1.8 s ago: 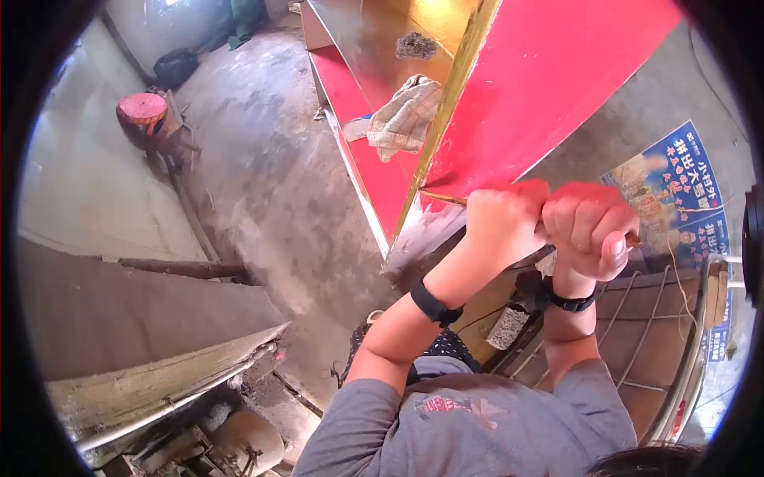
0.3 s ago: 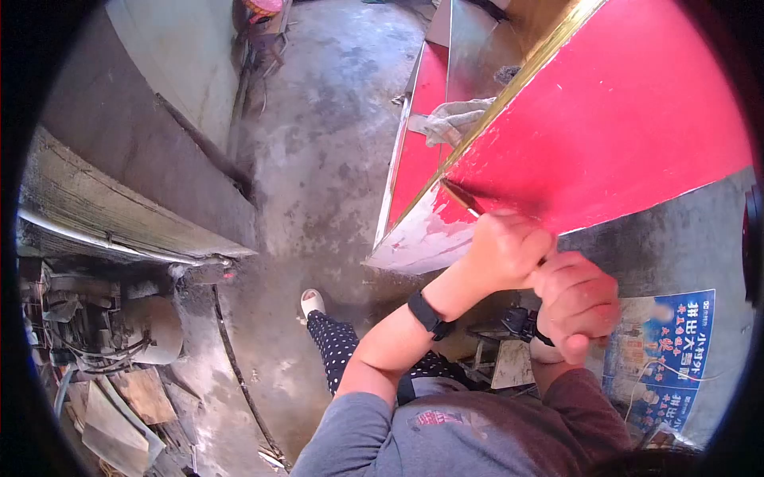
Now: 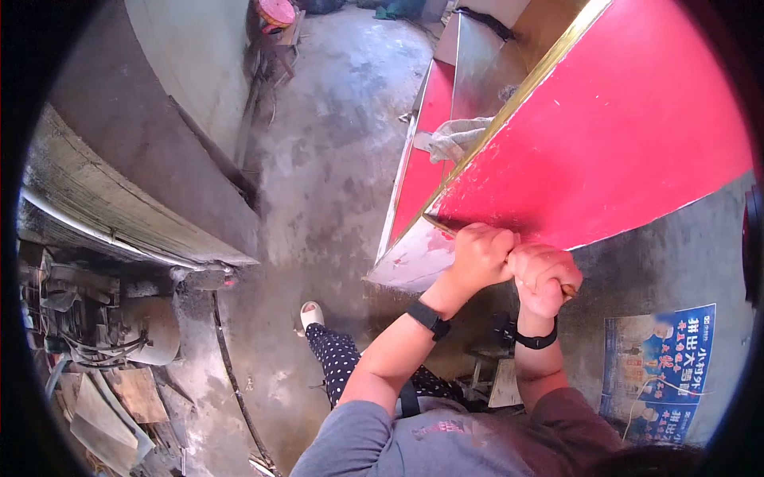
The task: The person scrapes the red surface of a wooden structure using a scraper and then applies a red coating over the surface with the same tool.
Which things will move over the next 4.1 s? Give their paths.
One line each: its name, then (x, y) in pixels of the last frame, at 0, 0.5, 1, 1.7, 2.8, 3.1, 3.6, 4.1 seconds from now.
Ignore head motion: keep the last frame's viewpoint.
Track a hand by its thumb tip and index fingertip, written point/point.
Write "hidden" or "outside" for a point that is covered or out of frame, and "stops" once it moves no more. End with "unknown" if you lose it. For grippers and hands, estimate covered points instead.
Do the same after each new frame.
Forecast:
long-handled metal scraper: (449, 228) (451, 226) (449, 228) (470, 230) (466, 231) (455, 233) (447, 234) (473, 227)
left hand: (523, 255)/(507, 249) (519, 237)/(504, 245) (518, 256)/(503, 252) (527, 268)/(512, 264) (526, 282)/(514, 273) (515, 264)/(495, 268) (514, 256)/(494, 261) (537, 248)/(521, 266)
right hand: (553, 289)/(542, 289) (559, 277)/(541, 278) (549, 301)/(539, 296) (544, 324)/(540, 319) (532, 348)/(532, 337) (513, 331)/(515, 325) (522, 305)/(517, 304) (590, 370)/(568, 344)

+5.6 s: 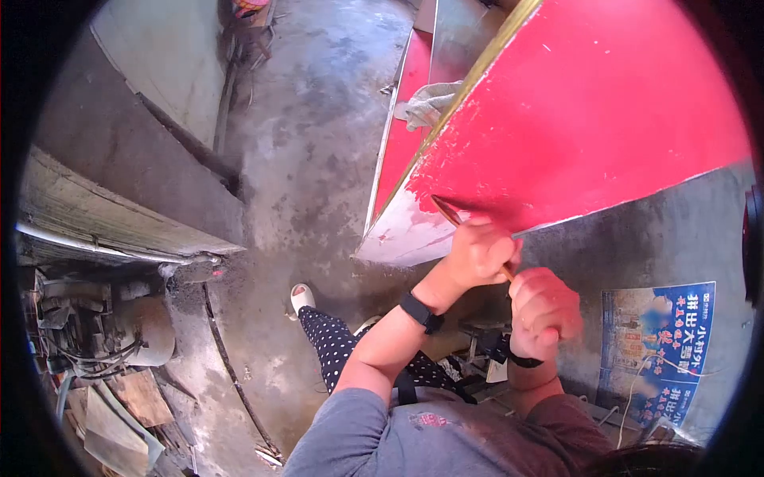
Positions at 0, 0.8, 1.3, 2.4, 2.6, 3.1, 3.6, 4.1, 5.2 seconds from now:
long-handled metal scraper: (452, 215) (430, 216) (443, 222) (459, 238) (456, 235) (448, 233) (435, 229) (425, 237) (429, 235)
left hand: (511, 240)/(496, 257) (482, 232)/(471, 247) (496, 250)/(479, 262) (492, 276)/(491, 277) (492, 272)/(492, 273) (486, 272)/(482, 271) (476, 268)/(470, 266) (462, 270)/(457, 268) (464, 265)/(457, 267)
right hand: (543, 338)/(529, 329) (491, 303)/(501, 309) (475, 335)/(497, 336) (464, 357)/(487, 363) (475, 344)/(494, 356) (468, 337)/(480, 347) (454, 322)/(473, 331) (441, 315)/(455, 323) (441, 318)/(454, 329)

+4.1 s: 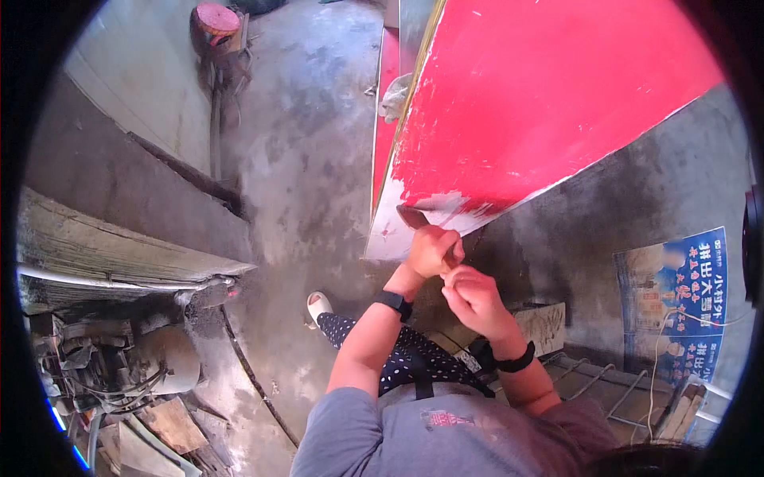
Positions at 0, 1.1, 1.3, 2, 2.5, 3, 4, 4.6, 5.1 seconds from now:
long-handled metal scraper: (417, 221) (419, 218) (426, 217) (416, 201) (418, 205) (411, 200) (414, 186) (401, 199) (404, 202)
left hand: (460, 249)/(454, 247) (460, 243)/(453, 246) (464, 250)/(461, 248) (476, 237)/(471, 237) (472, 230)/(469, 230) (473, 238)/(466, 237) (492, 210)/(481, 215) (473, 216)/(459, 204) (481, 214)/(466, 217)
right hand: (441, 293)/(456, 299) (440, 295)/(455, 305) (440, 304)/(451, 312) (474, 298)/(486, 310) (463, 286)/(475, 299) (468, 292)/(474, 307) (475, 240)/(481, 255) (469, 222)/(471, 235) (477, 241)/(479, 256)

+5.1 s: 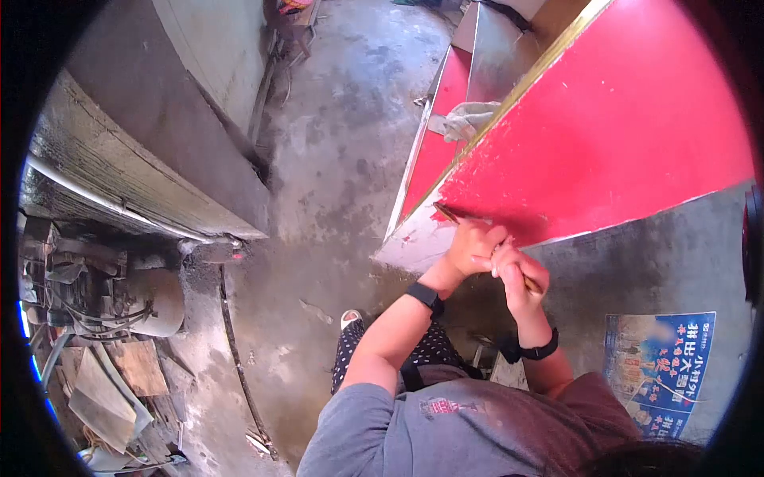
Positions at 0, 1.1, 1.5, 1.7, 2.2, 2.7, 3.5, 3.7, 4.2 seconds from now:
long-handled metal scraper: (451, 216) (455, 211) (450, 215) (442, 223) (458, 208) (452, 204) (442, 216) (459, 202) (444, 206)
left hand: (510, 244)/(498, 243) (512, 238)/(496, 242) (509, 236)/(493, 241) (494, 238)/(481, 242) (515, 234)/(501, 238) (509, 222)/(494, 229) (496, 236)/(490, 229) (520, 228)/(507, 231) (506, 218)/(488, 225)
right hand: (509, 264)/(505, 278) (506, 262)/(506, 275) (496, 258)/(498, 272) (481, 256)/(482, 267) (516, 261)/(513, 275) (498, 256)/(500, 267) (479, 239)/(479, 251) (513, 259)/(512, 272) (498, 228)/(498, 246)

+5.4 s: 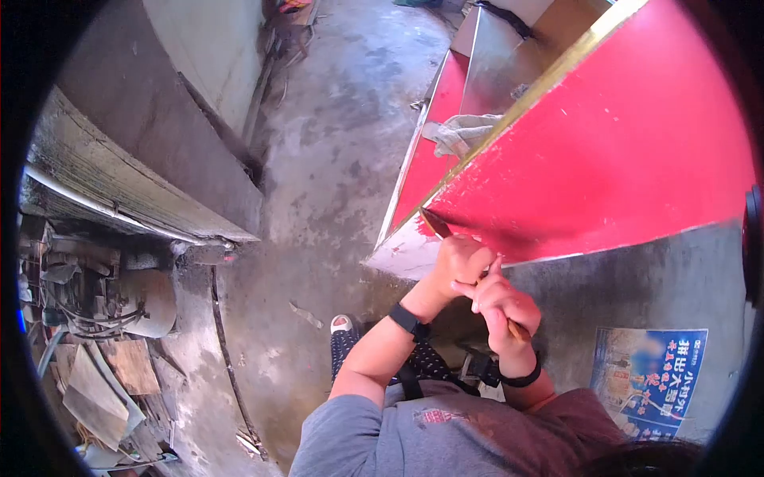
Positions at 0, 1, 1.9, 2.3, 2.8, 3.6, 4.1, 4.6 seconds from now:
long-handled metal scraper: (439, 227) (444, 224) (443, 231) (433, 230) (422, 231) (493, 273) (506, 270) (519, 274)
left hand: (493, 259)/(484, 262) (510, 255)/(491, 260) (506, 257)/(489, 261) (492, 249)/(477, 252) (477, 256)/(465, 254) (497, 337)/(499, 323) (505, 327)/(495, 316) (512, 318)/(499, 308)
right hand: (483, 306)/(485, 316) (511, 300)/(498, 309) (491, 291)/(490, 303) (473, 275)/(474, 286) (453, 277)/(458, 287) (494, 381)/(490, 370) (487, 374)/(484, 377) (506, 362)/(504, 367)

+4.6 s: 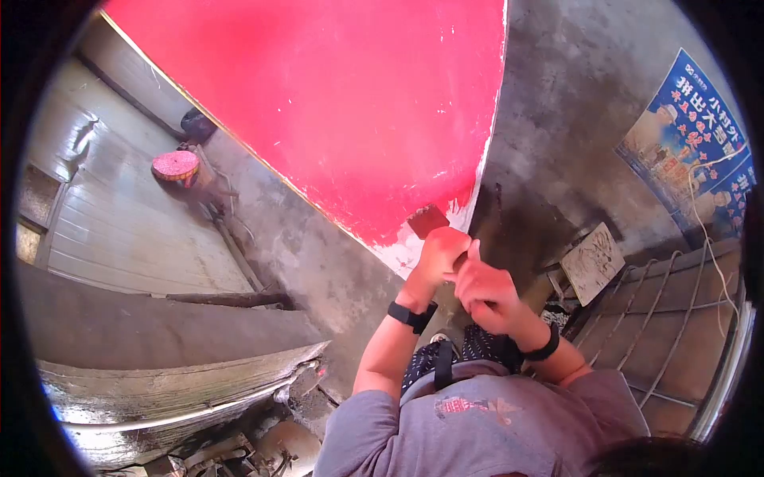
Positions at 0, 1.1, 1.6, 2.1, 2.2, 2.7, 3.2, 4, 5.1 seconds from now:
long-handled metal scraper: (430, 223) (437, 229) (435, 225) (440, 222) (435, 233) (429, 231) (421, 232) (431, 231) (414, 242)
left hand: (476, 250)/(458, 253) (484, 244)/(470, 248) (490, 242)/(471, 247) (496, 237)/(481, 238) (487, 241)/(474, 243) (485, 242)/(470, 246) (476, 243)/(460, 250) (487, 249)/(467, 253) (472, 259)/(452, 265)
right hand: (469, 299)/(472, 304) (476, 275)/(478, 280) (482, 291)/(482, 301) (486, 267)/(486, 276) (477, 261)/(477, 269) (477, 269)/(477, 276) (462, 278)/(464, 287) (477, 284)/(477, 291) (460, 301)/(460, 307)

